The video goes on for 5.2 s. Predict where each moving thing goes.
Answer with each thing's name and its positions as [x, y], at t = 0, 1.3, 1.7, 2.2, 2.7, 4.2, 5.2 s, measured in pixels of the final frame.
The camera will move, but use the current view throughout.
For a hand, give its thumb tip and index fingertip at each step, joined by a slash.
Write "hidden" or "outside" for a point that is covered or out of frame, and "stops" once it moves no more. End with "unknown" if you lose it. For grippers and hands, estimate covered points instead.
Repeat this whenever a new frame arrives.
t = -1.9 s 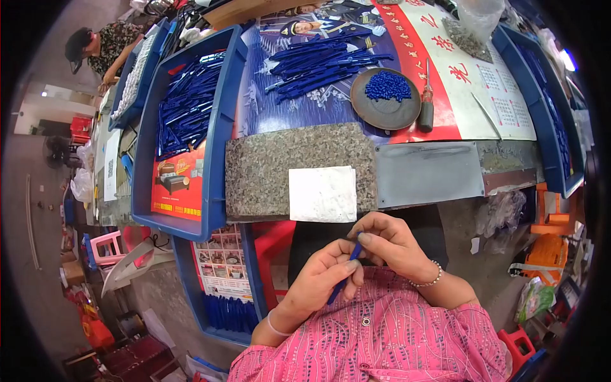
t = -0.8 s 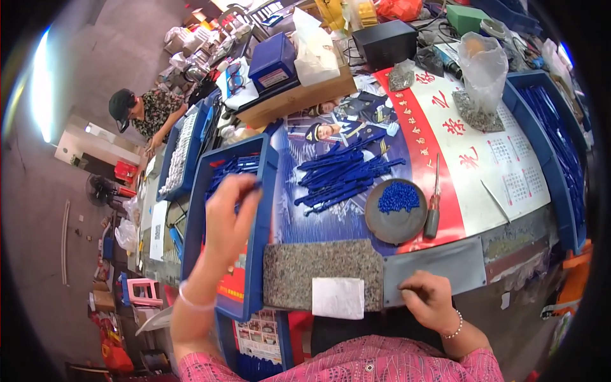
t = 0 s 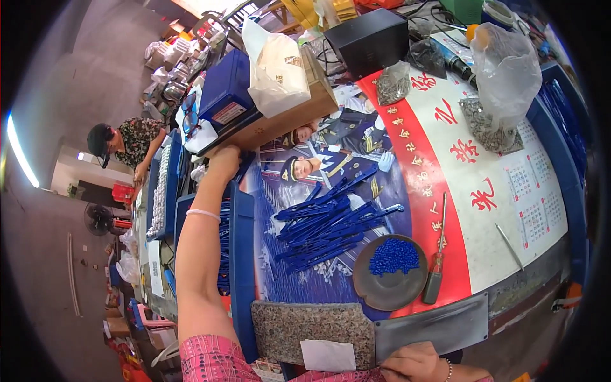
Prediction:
long blue plastic piece: hidden [365, 191] [310, 273] [231, 365] outside [333, 371] [343, 363]
dark-handled screwdriver: [439, 256] [439, 256] [439, 256] [442, 258] [469, 220] [381, 249] [408, 358]
left hand: [241, 160]/[237, 158] [361, 201]/[360, 185] [360, 168]/[362, 159] [234, 358]/[212, 349] outside/[272, 378] outside/[340, 378] outside/[348, 369]
right hand: [385, 371]/[386, 363] [387, 356]/[388, 354] [387, 360]/[389, 358] [450, 276]/[447, 259] [474, 235]/[478, 219] [393, 268]/[403, 264] [380, 378]/[386, 373]

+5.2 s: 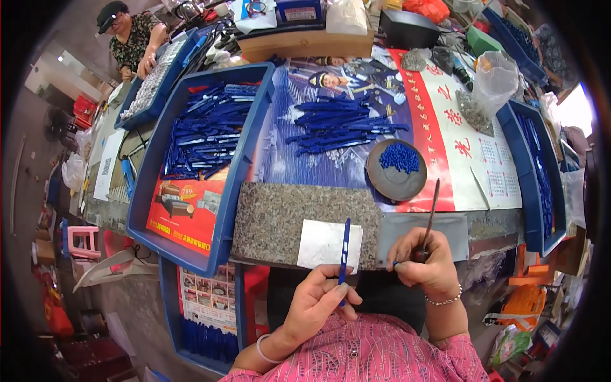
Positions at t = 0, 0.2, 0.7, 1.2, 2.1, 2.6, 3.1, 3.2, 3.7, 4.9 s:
long blue plastic piece: [344, 261] [354, 259] [358, 260] [354, 257] [366, 263] [366, 265] [368, 267] [367, 266] [362, 267] [341, 248]
dark-handled screwdriver: [427, 234] [410, 248] [388, 263] [382, 270] [370, 277] [368, 274] [385, 256] [386, 255] [382, 262] [362, 264]
tiny blue plastic button: [394, 264] [380, 275] [361, 280] hidden hidden hidden hidden hidden hidden hidden
left hand: [341, 288]/[346, 272] [348, 289]/[355, 267] [348, 293]/[355, 273] [348, 293]/[354, 269] [350, 297]/[350, 272] [354, 299]/[354, 275] [359, 301]/[363, 278] [359, 299]/[363, 279] [350, 290]/[357, 289] [340, 282]/[349, 281]
right hand: [397, 265]/[404, 258] [383, 276]/[386, 268] [366, 282]/[367, 272] [362, 285]/[364, 272] [363, 291]/[368, 285] [365, 291]/[369, 286] [368, 270]/[368, 265] [367, 270]/[366, 265] [358, 275]/[361, 268] [355, 261]/[353, 258]

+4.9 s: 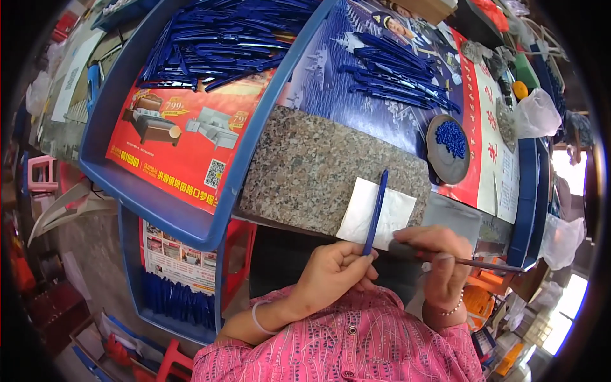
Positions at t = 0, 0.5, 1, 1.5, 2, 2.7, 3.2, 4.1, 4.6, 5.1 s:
long blue plastic piece: [374, 218] [389, 255] [402, 266] [412, 275] [400, 272] [144, 288] hidden hidden hidden hidden
dark-handled screwdriver: [444, 258] [421, 243] [427, 253] [448, 259] [438, 253] [356, 279] [316, 297] [434, 258] [440, 261] [457, 264]
left hand: [369, 258]/[375, 257] [371, 285]/[371, 305] [378, 284]/[389, 290] [382, 288]/[386, 283] [372, 288]/[377, 283] [148, 292]/[145, 291] [150, 301]/[148, 299] [404, 221]/[431, 204] [501, 314]/[521, 326] outside
right hand: [442, 254]/[413, 241] [407, 250]/[387, 240] [410, 265]/[394, 261] [425, 268]/[418, 260] [412, 263]/[405, 258] [333, 293]/[329, 284] [318, 311]/[314, 298] [431, 261]/[430, 253] [426, 260]/[428, 254] [446, 265]/[449, 258]

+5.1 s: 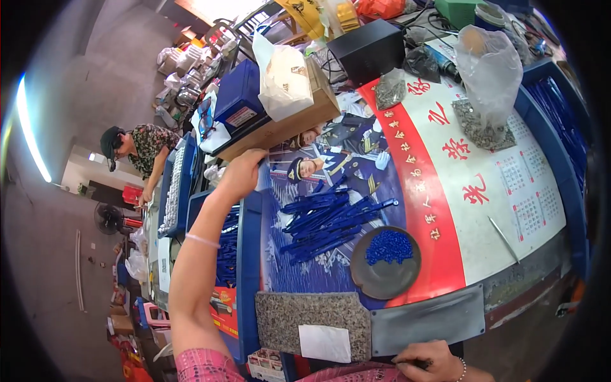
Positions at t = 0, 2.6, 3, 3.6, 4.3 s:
dark-handled screwdriver: [420, 363] hidden hidden hidden outside
right hand: [401, 367]/[400, 362] [383, 351]/[384, 345] outside/[345, 378] outside outside

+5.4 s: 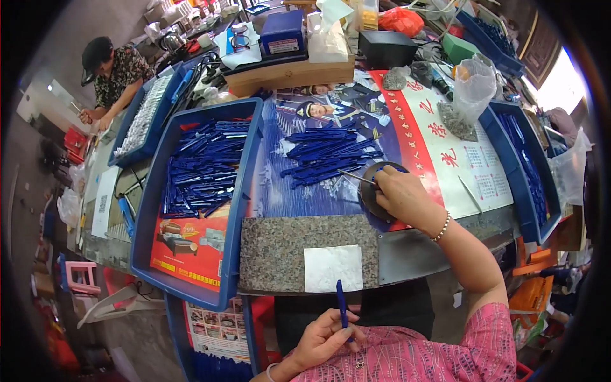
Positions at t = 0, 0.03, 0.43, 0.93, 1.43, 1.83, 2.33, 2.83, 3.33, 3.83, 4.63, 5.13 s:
long blue plastic piece: [343, 310] [343, 311] [336, 308] [353, 300] [358, 300] [356, 298] [357, 298] [359, 297] [360, 295] [362, 294] [359, 288] [362, 286]
dark-handled screwdriver: [370, 181] [369, 182] [423, 191] [419, 270] [413, 280] [399, 289] [391, 291] [388, 291] [389, 290] [389, 290] [400, 283] [387, 309]
tiny blue plastic button: hidden hidden hidden hidden [389, 308] [384, 308] [379, 305] [382, 300] [388, 298] [392, 303] [374, 305] hidden
left hand: [346, 332]/[354, 319] [347, 332]/[354, 319] [343, 328]/[350, 315] [354, 323]/[357, 308] [358, 322]/[362, 308] [355, 322]/[361, 304] [352, 321]/[358, 311] [353, 321]/[360, 311] [354, 318]/[361, 310] [354, 318]/[363, 311] [353, 315]/[360, 303] [358, 316]/[361, 298]
right hand: [382, 192]/[384, 186] [382, 192]/[384, 187] [412, 210]/[413, 210] [397, 301]/[399, 290] [395, 306]/[389, 300] [390, 306]/[385, 303] [385, 302]/[381, 299] [388, 297]/[381, 295] [393, 294]/[385, 291] [396, 299]/[389, 293] [378, 303]/[377, 296] [367, 311]/[367, 300]

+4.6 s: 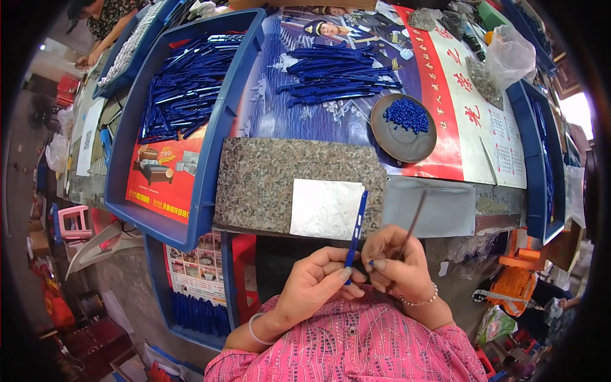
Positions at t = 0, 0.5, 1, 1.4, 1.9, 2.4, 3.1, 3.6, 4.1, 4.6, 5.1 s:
long blue plastic piece: [355, 238] [359, 235] [371, 242] [377, 250] [373, 252] [364, 250] [360, 249] [362, 253] stops
dark-handled screwdriver: [405, 242] [385, 270] [383, 273] [386, 273] [385, 268] [381, 264] [362, 280] [366, 282] [379, 283] [368, 289] [369, 296]
left hand: [345, 269]/[354, 256] [349, 272]/[356, 250] [350, 277]/[352, 252] [353, 282]/[356, 259] [352, 282]/[352, 261] [350, 284]/[349, 261] [344, 280]/[344, 258] [344, 280]/[344, 263] unknown
right hand: [376, 261]/[376, 251] [361, 268]/[364, 255] [366, 268]/[372, 260] [368, 279]/[372, 271] [365, 277]/[370, 271] [361, 273]/[366, 269] [356, 276]/[358, 272] [355, 277]/[358, 275] stops

